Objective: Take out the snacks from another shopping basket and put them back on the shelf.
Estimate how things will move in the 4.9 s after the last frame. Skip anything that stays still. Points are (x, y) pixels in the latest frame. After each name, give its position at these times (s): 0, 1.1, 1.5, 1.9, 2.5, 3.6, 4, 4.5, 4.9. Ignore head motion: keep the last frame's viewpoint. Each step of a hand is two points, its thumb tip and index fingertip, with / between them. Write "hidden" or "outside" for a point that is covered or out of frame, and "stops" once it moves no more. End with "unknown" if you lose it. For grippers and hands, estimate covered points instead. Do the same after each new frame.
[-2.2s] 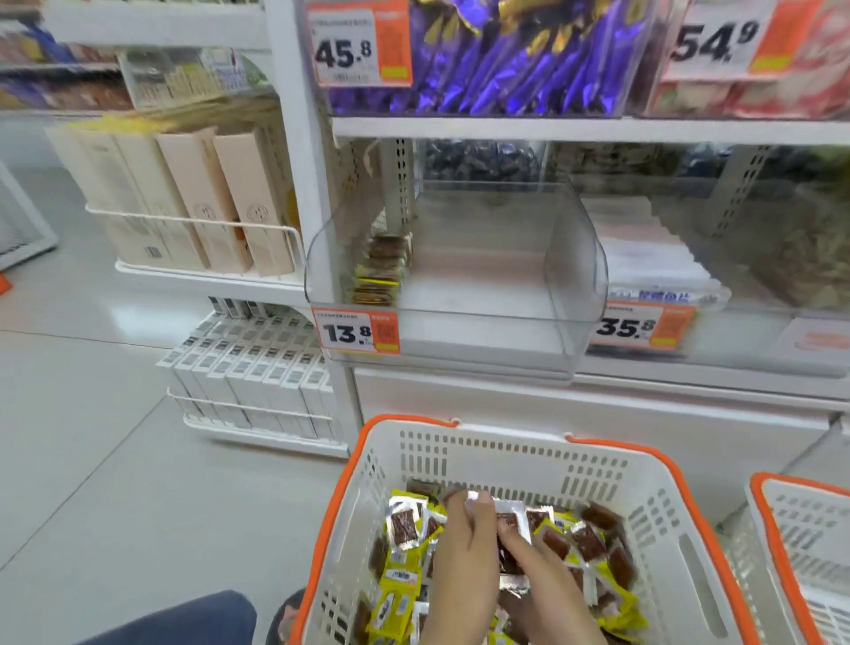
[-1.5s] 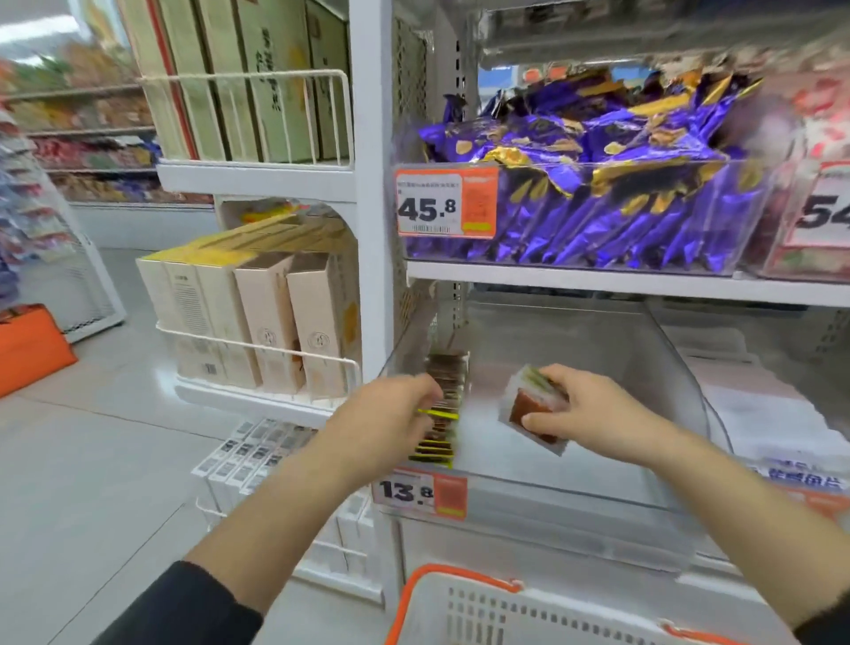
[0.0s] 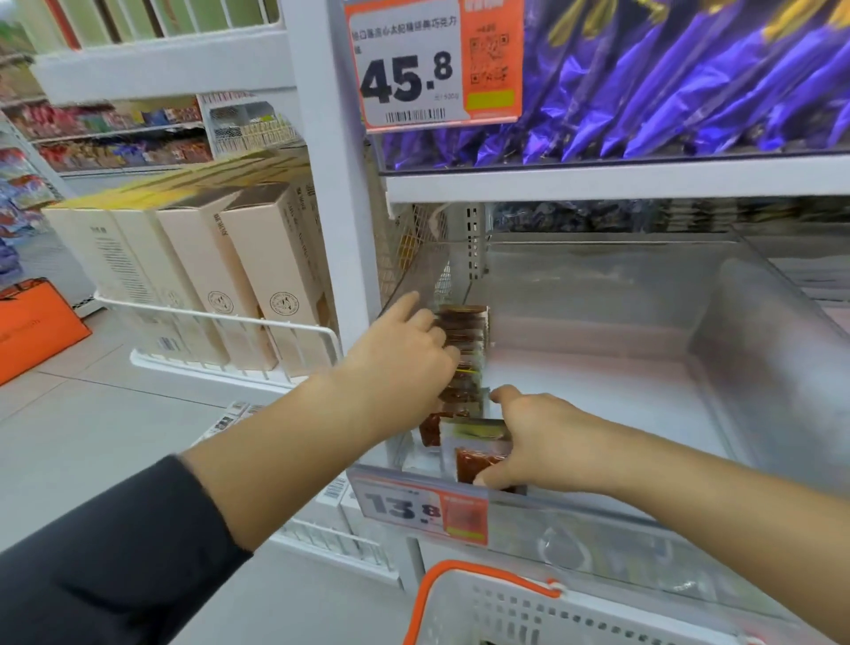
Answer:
stack of brown snack packets: (475, 453) (433, 436) (419, 443) (424, 450) (443, 513) hidden hidden hidden hidden
left hand: (440, 389)/(440, 346) (360, 415)/(359, 376) (360, 416)/(373, 384) (359, 415)/(378, 389) outside/(502, 594) outside outside outside outside
right hand: (466, 480)/(485, 409) (425, 472)/(464, 380) (418, 471)/(431, 472) (404, 459)/(432, 453) (598, 626)/outside outside outside outside outside

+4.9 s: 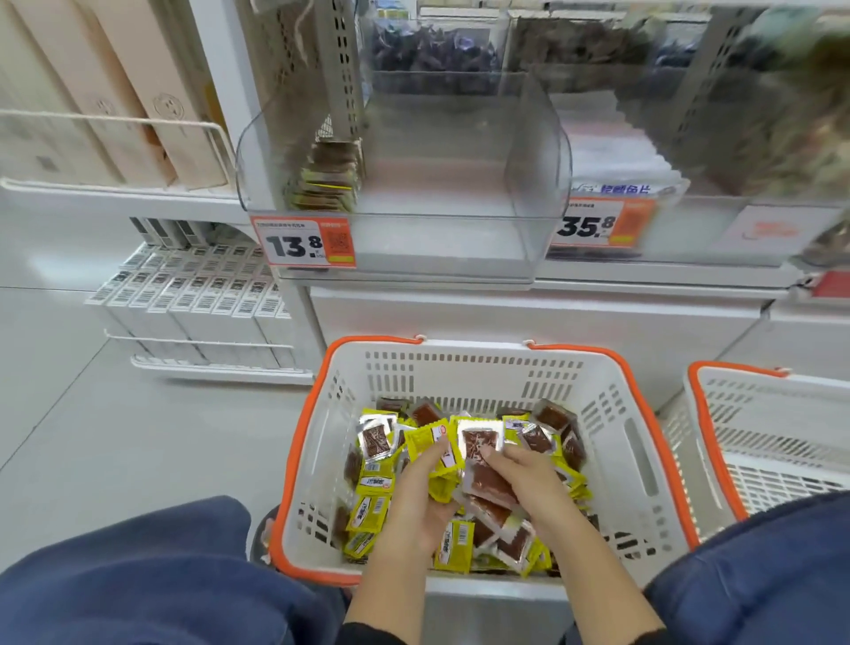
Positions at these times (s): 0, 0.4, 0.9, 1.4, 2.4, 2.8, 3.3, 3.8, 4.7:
stack of brown snack packets: (467, 459) (465, 467) (466, 476) (502, 463) (481, 452) (487, 449) (475, 435) (493, 452) (497, 454)
left hand: (456, 444)/(459, 445) (449, 456)/(407, 452) (450, 451)/(406, 450) (429, 444)/(390, 443) (474, 448)/(459, 410) (482, 440)/(479, 420) (461, 427)/(447, 413) (468, 449)/(479, 420) (480, 468)/(509, 438)
right hand: (477, 442)/(481, 471) (470, 460)/(462, 459) (468, 471)/(459, 470) (513, 462)/(515, 454) (496, 452)/(497, 433) (511, 428)/(486, 426) (477, 454)/(481, 442) (490, 441)/(485, 429) (506, 435)/(492, 431)

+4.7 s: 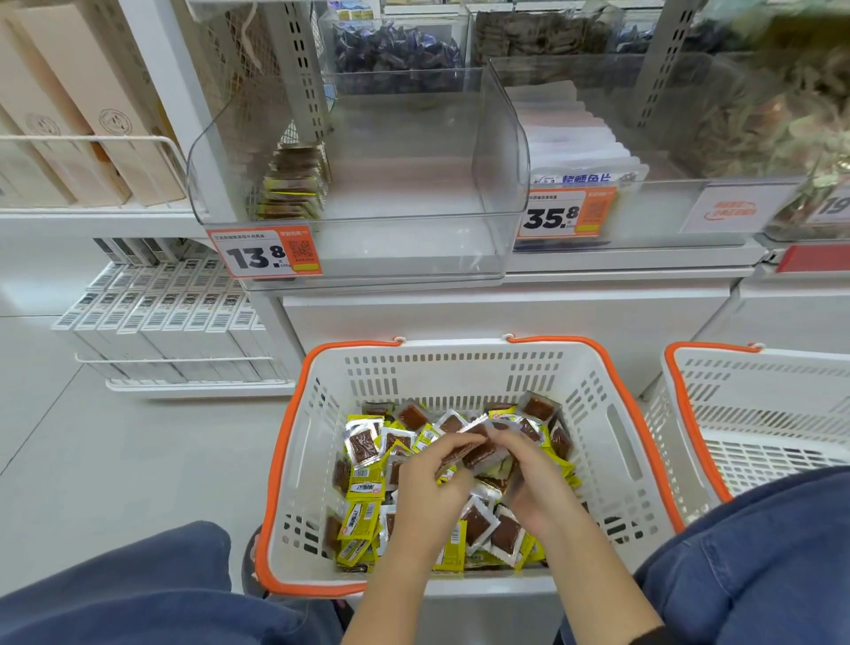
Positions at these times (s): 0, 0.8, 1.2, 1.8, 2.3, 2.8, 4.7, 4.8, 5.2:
stack of brown snack packets: (478, 452) (458, 446) (447, 449) (455, 441) (440, 445) (430, 400) (382, 238) (380, 233) (330, 227)
left hand: (461, 467)/(487, 435) (451, 451)/(458, 444) (436, 451)/(456, 438) (426, 453)/(436, 436) (438, 448)/(441, 436) (424, 389)/(444, 394) unknown
right hand: (486, 432)/(474, 428) (480, 439)/(464, 429) (479, 442)/(472, 441) (509, 411)/(511, 403) (471, 428)/(472, 409) (412, 400)/(421, 381) (372, 259)/(361, 241) (368, 260)/(355, 242) (329, 256)/(322, 230)

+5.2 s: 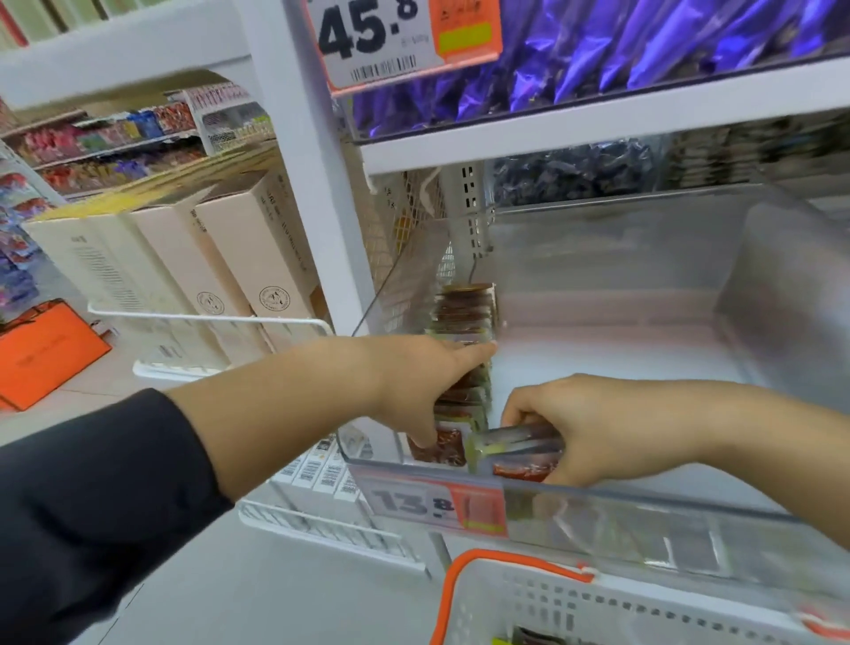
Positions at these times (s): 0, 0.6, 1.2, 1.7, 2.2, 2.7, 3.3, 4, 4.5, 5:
stack of brown snack packets: (521, 453) (485, 452) (431, 443) (431, 443) (431, 443) (431, 443) hidden hidden hidden hidden
left hand: (439, 436)/(500, 330) (395, 346)/(379, 256) (369, 407)/(381, 386) (366, 407)/(384, 399) (365, 403)/(368, 375) (425, 599)/(433, 469) outside outside outside outside
right hand: (517, 503)/(503, 446) (529, 509)/(535, 507) (462, 489)/(500, 501) (448, 439)/(498, 448) (451, 333)/(486, 369) (776, 471)/(722, 527) outside outside outside outside

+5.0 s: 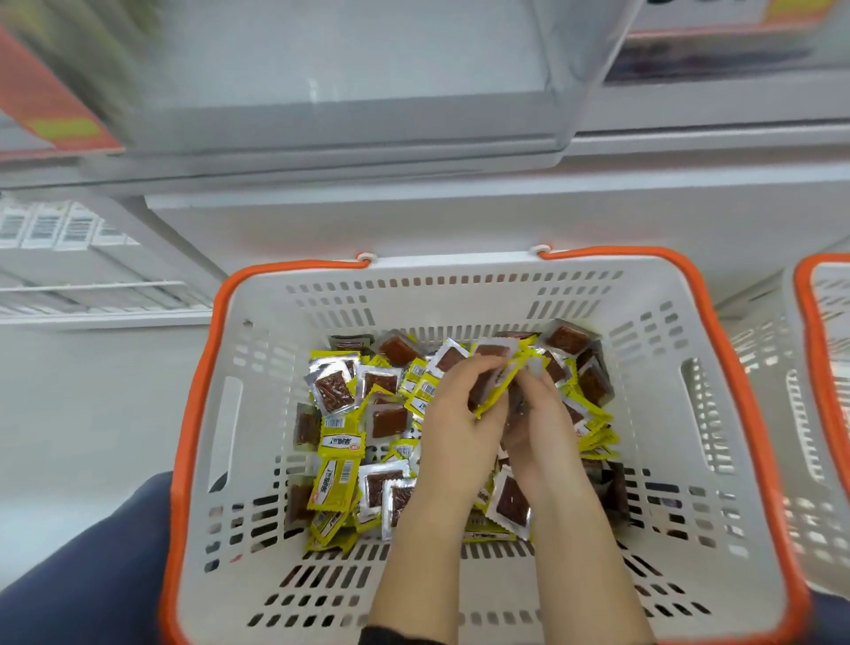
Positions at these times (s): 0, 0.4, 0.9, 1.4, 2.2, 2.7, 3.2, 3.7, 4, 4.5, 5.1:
stack of brown snack packets: (502, 378) (459, 412) (466, 510) (475, 502) (496, 514) (537, 506) (490, 510) (545, 503) (520, 480) (496, 485) (429, 489)
left hand: (504, 389)/(510, 356) (470, 421)/(464, 391) (460, 512)/(413, 448) (399, 470)/(381, 441) (435, 454)/(461, 461) (429, 468)/(437, 492) (428, 503)/(454, 499) (508, 506)/(496, 486) (458, 497)/(415, 454) (511, 507)/(472, 454) (415, 482)/(372, 420)
right hand: (510, 365)/(496, 354) (469, 387)/(460, 366) (467, 552)/(496, 415) (505, 606)/(524, 411) (491, 521)/(530, 419) (542, 508)/(602, 425) (503, 510)/(493, 476) (551, 485)/(542, 446) (609, 470)/(596, 439) (524, 490)/(527, 455) (460, 542)/(431, 491)

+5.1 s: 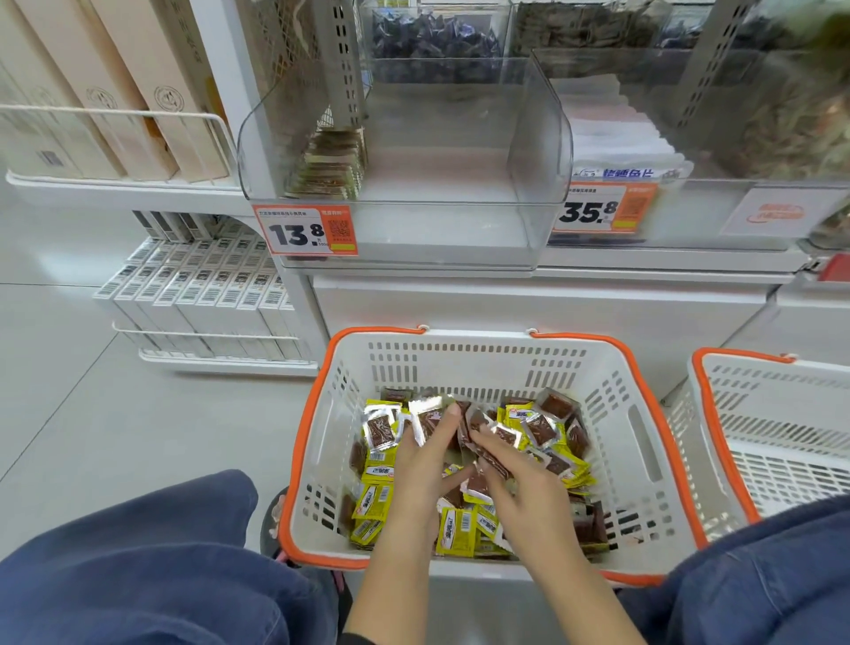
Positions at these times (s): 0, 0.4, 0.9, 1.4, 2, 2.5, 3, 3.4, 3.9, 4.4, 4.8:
stack of brown snack packets: (465, 432) (466, 434) (477, 447) (480, 439) (484, 445) (503, 412) (424, 127) (391, 155) (393, 151) (385, 156) (386, 156)
left hand: (464, 403)/(427, 411) (465, 415)/(462, 417) (478, 427)/(477, 431) (471, 411)/(482, 411) (487, 410)/(485, 419) (495, 366)/(475, 358) (249, 127)/(245, 145) (247, 159)/(255, 148) (245, 152)/(253, 139) (245, 154)/(252, 139) (244, 159)/(251, 145)
right hand: (481, 465)/(467, 428) (476, 462)/(464, 431) (510, 428)/(500, 400) (494, 438)/(487, 431) (485, 453)/(475, 433) (477, 412)/(477, 389) (411, 142)/(404, 114) (384, 170)/(384, 151) (388, 159)/(413, 153) (382, 152)/(402, 157) (395, 128)/(401, 136)

